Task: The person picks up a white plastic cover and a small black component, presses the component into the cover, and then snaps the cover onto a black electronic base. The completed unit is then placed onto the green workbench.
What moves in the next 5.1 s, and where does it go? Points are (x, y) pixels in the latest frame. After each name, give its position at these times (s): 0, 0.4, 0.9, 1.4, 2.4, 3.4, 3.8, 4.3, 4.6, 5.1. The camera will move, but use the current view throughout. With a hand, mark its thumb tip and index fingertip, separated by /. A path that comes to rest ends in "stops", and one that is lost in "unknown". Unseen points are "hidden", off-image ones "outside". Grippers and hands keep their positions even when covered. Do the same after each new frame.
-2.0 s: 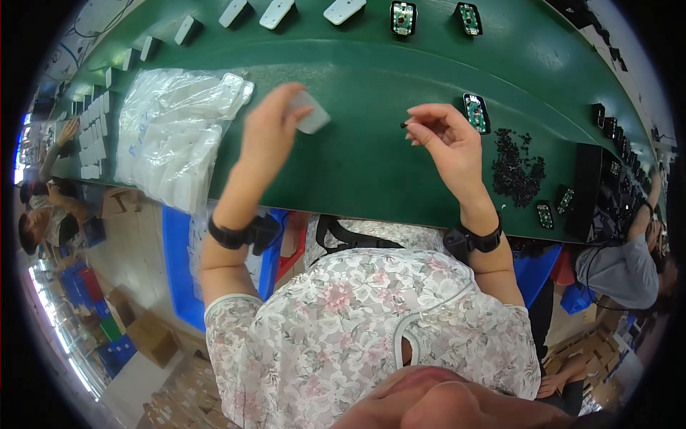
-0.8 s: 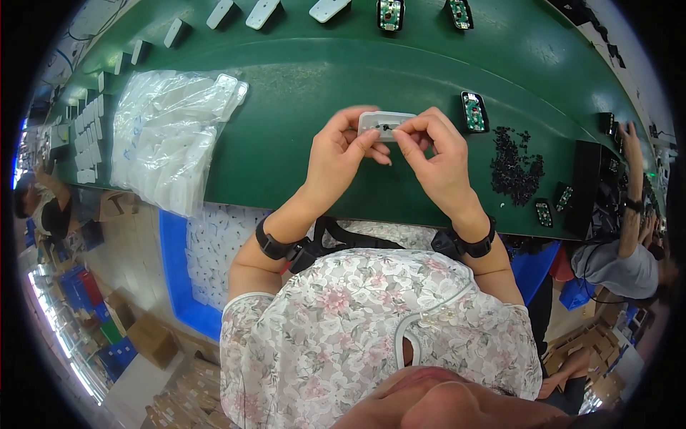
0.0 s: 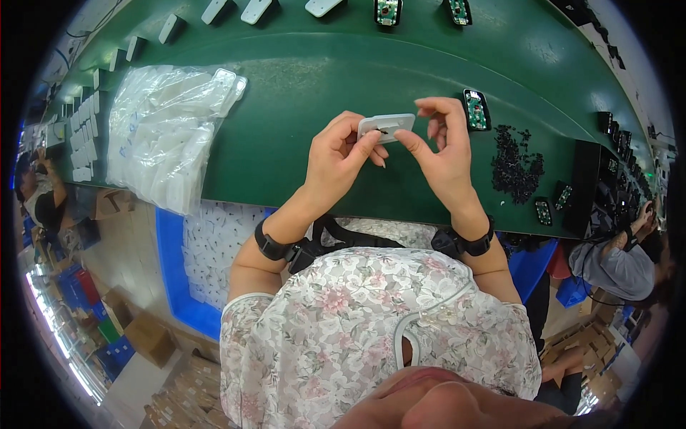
white plastic cover: (386, 128) (389, 130) (349, 126) (353, 135) (353, 135) (348, 118) (350, 114) (364, 115) (372, 115) (383, 95)
small black pin: (383, 132) (378, 131) (346, 121) hidden hidden (343, 113) hidden hidden hidden hidden
black electronic base: (388, 11) (388, 11) (385, 13) (369, 87) (403, 120) (409, 113) (366, 115) (360, 113) (367, 100) (382, 83)
left hand: (374, 133)/(378, 128) (371, 135)/(380, 130) (334, 103)/(336, 97) (354, 95)/(352, 57) (391, 138)/(381, 88) (362, 131)/(332, 101) (336, 122)/(346, 92) (332, 130)/(356, 106) (353, 119)/(354, 91) (366, 95)/(363, 82)
right hand: (401, 128)/(418, 113) (387, 136)/(397, 123) (373, 11)/outside (384, 114)/(402, 62) (404, 127)/(403, 112) (417, 123)/(413, 88) (386, 122)/(379, 97) (381, 123)/(367, 100) (376, 102)/(365, 80) (392, 99)/(389, 69)

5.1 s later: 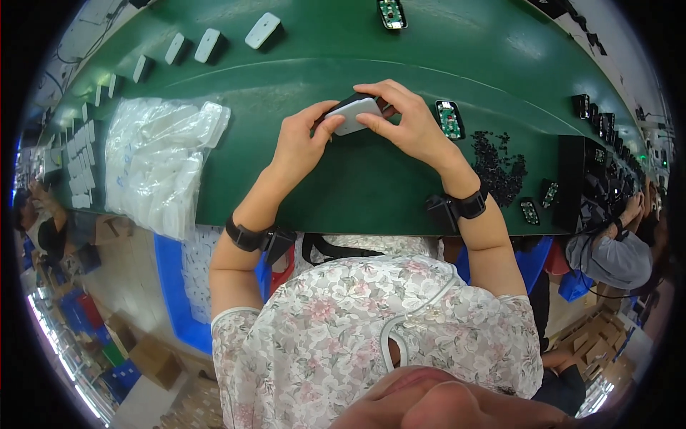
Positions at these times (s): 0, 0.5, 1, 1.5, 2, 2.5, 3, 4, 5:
white plastic cover: (355, 116) (377, 101) (373, 113) (369, 125) (344, 138) (315, 143) (324, 146) (368, 160) (363, 149)
black electronic base: (352, 105) (377, 88) (366, 135) (380, 124) (391, 110) (393, 110) stops
left hand: (340, 117)/(337, 105) (363, 100)/(360, 95) (346, 144)/(356, 115) (351, 155)/(336, 111) (349, 139)/(339, 117) (309, 152)/(302, 125) (324, 153)/(326, 123) (356, 153)/(363, 145) (350, 155)/(363, 146)
right hand: (364, 119)/(359, 90) (392, 97)/(383, 76) (374, 140)/(370, 116) (392, 131)/(397, 106) (401, 123)/(414, 106) (403, 121)/(402, 108) (403, 139)/(402, 131) (486, 148)/(494, 149) (376, 151)/(378, 145)

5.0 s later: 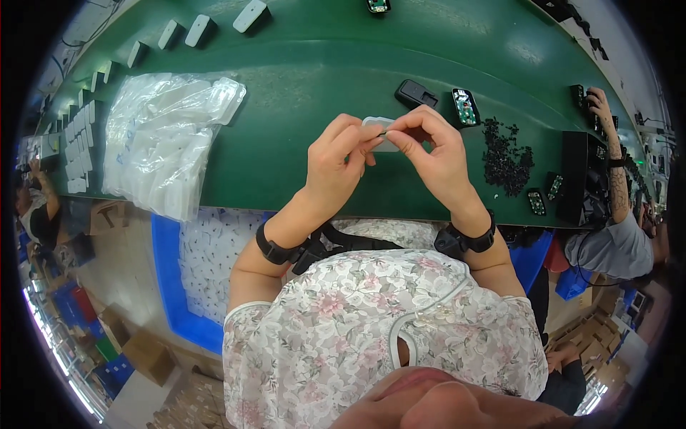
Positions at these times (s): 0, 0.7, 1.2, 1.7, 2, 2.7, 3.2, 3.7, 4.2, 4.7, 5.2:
white plastic cover: (381, 131) (378, 117) (376, 124) (368, 131) (371, 135) (325, 111) (326, 114) (328, 110) (330, 107) (371, 87) (311, 13)
small black pin: (383, 133) (381, 129) (374, 132) (373, 136) (372, 140) (357, 123) (347, 113) hidden hidden hidden hidden
black electronic base: (377, 5) (377, 5) (377, 5) (377, 5) (377, 5) (357, 6) (368, 89) (328, 117) (328, 97) (383, 75) (316, 19)
left hand: (365, 138)/(380, 129) (367, 135)/(362, 107) (367, 139)/(373, 129) (366, 137)/(367, 135) (364, 141)/(367, 137) (329, 107)/(314, 91) (325, 128)/(327, 100) (308, 133)/(331, 107) (330, 111)/(326, 88) (341, 85)/(340, 73) (303, 17)/(294, 26)
right hand: (394, 135)/(395, 129) (392, 135)/(397, 133) (387, 135)/(391, 133) (390, 129)/(401, 115) (377, 139)/(388, 127) outside (385, 97)/(377, 70) (360, 121)/(339, 100) (349, 100)/(336, 75) (379, 92)/(377, 64) (481, 149)/(491, 138)

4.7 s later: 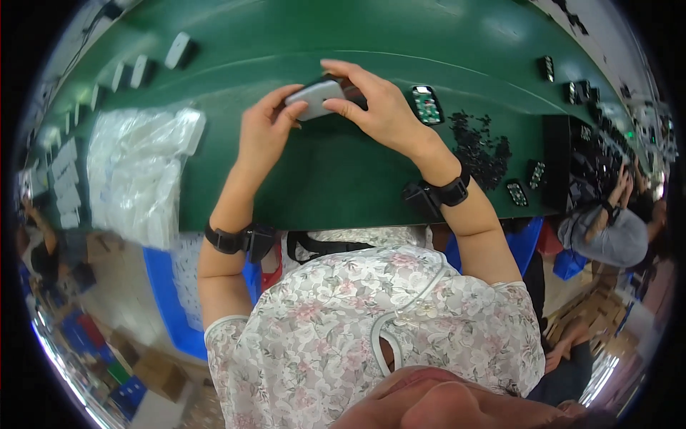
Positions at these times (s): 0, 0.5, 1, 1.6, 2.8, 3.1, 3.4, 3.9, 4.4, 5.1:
white plastic cover: (315, 101) (261, 28) (205, 54) stops
black electronic base: (327, 86) (268, 33) (220, 53) stops
small black pin: hidden hidden hidden hidden hidden (418, 126) (409, 117) (397, 129) (394, 132) (388, 131)
white plastic cover: hidden hidden hidden (259, 133) (289, 145) stops
white plastic cover: hidden hidden hidden (218, 116) (240, 102) stops
white plastic cover: hidden hidden hidden (209, 139) (257, 139) stops
white plastic cover: hidden hidden hidden hidden (248, 162) (237, 171) stops
left hand: (298, 97)/(296, 84) (258, 31)/(251, 40) (210, 142)/(199, 139) (269, 152)/(246, 125) (241, 127)/(220, 115) (242, 127)/(225, 111) (202, 128)/(191, 121) (218, 131)/(208, 117) (203, 127)/(204, 113) (69, 182)/(54, 191)
right hand: (333, 99)/(328, 71) (451, 139)/(460, 127) (465, 126)/(474, 130) (467, 110)/(472, 114) (442, 111)/(444, 111) (424, 117)/(424, 115) (414, 116)/(413, 110) (405, 120)/(403, 115) (401, 122)/(400, 118) (394, 126)/(394, 122)

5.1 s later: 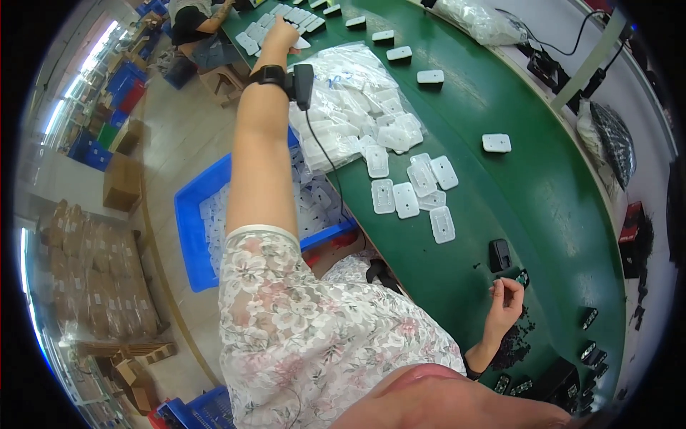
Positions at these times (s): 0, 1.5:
white plastic cover: (299, 42) (467, 235)
left hand: (300, 31)/(283, 14) (454, 228)/(461, 226)

